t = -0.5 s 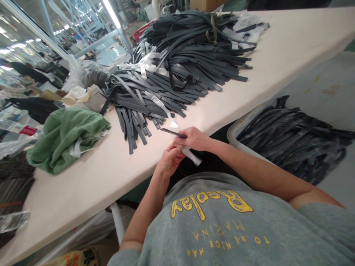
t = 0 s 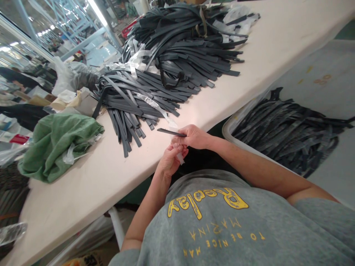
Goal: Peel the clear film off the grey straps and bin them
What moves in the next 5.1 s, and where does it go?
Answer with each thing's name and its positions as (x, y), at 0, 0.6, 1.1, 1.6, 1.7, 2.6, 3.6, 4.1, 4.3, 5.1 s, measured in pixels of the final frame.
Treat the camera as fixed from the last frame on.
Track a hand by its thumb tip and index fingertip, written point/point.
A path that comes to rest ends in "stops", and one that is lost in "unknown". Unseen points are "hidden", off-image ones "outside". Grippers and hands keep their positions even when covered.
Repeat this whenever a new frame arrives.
grey strap: (177, 134) (186, 133) (196, 124) (189, 130) (192, 126) (196, 141) (202, 156) (202, 162) (180, 176) (145, 199)
clear film sleeve: (169, 120) (178, 120) (179, 115) (182, 118) (183, 118) (180, 123) (192, 127) (166, 135) (138, 153) (131, 209)
left hand: (183, 145)/(181, 147) (183, 148)/(189, 146) (191, 151)/(185, 151) (200, 158)/(199, 157) (199, 157)/(198, 156) (179, 124)/(181, 129) (200, 149)/(203, 151) (205, 165)/(207, 163) (179, 178)/(178, 175) (138, 201)/(140, 205)
right hand: (172, 141)/(177, 145) (181, 140)/(185, 145) (189, 130)/(191, 136) (186, 133)/(192, 137) (187, 129)/(193, 134) (191, 147)/(197, 158) (209, 164)/(209, 173) (210, 170)/(215, 180) (190, 178)/(195, 183) (148, 196)/(142, 194)

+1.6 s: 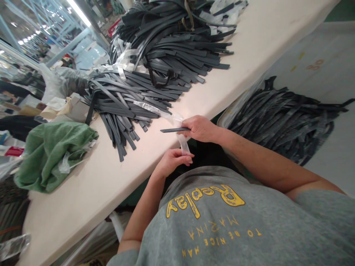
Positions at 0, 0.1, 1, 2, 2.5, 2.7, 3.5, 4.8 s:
grey strap: (180, 129) (183, 125) (188, 140) (196, 155) (195, 161) (173, 178) (142, 203) (149, 191)
clear film sleeve: (172, 118) (173, 118) (170, 124) (183, 126) (156, 136) (130, 158) (129, 213) (139, 199)
left hand: (193, 157)/(192, 156) (191, 156)/(191, 155) (169, 124)/(171, 129) (192, 148)/(196, 149) (198, 165)/(200, 161) (172, 180)/(172, 176) (136, 204)/(137, 208) (150, 186)/(154, 190)
right hand: (177, 133)/(184, 136) (178, 129)/(184, 133) (183, 146)/(190, 157) (203, 163)/(204, 171) (203, 169)/(209, 178) (183, 179)/(189, 183) (144, 200)/(138, 198) (150, 188)/(145, 186)

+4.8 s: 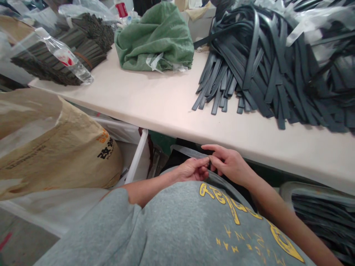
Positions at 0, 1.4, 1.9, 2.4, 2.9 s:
grey strap: (204, 158) (224, 166) (210, 164) (199, 166) (240, 187)
clear film sleeve: (187, 152) (218, 162) (207, 162) (199, 166) (240, 187)
left hand: (210, 158)/(207, 162) (200, 152)/(198, 153) (190, 141)/(198, 144) (188, 121)/(192, 123) (247, 169)/(243, 174)
right hand: (212, 160)/(203, 151) (247, 185)/(237, 178) (232, 163)/(223, 169) (282, 163)/(264, 167) outside/(317, 134)

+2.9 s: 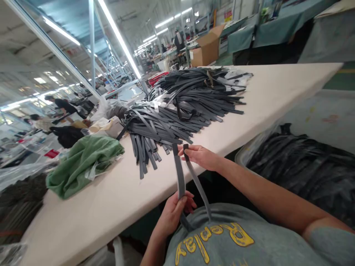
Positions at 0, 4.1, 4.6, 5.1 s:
clear film sleeve: hidden (166, 162) (166, 162) (173, 154)
left hand: (186, 195)/(193, 198) (124, 201)/(117, 197) (75, 206)/(63, 215) (91, 198)/(90, 202)

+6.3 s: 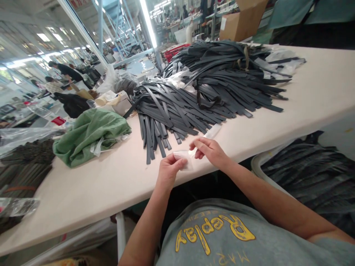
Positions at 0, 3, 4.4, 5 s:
clear film sleeve: (190, 154) (168, 152) (168, 166) (166, 162)
grey strap: hidden (219, 181) (209, 160) (204, 175)
left hand: (187, 160)/(185, 159) (176, 147)/(177, 148) (176, 160)/(179, 164) (169, 156)/(172, 157)
right hand: (193, 144)/(189, 148) (266, 201)/(260, 196) (211, 169)/(207, 173) (211, 182)/(209, 187)

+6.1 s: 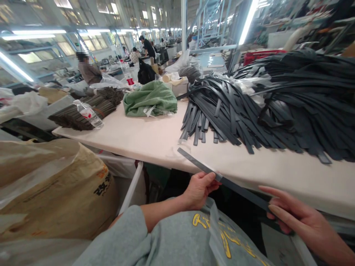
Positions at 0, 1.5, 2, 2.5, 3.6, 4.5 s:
clear film sleeve: (197, 161) (183, 148) (196, 160) (202, 162) (217, 202) (321, 259)
grey strap: (230, 185) (212, 172) (203, 168) (209, 169) (217, 202) (333, 258)
left hand: (217, 175)/(219, 176) (200, 159)/(202, 160) (224, 186)/(224, 187) (239, 194)/(238, 198) (199, 131)/(203, 130) (289, 251)/(285, 250)

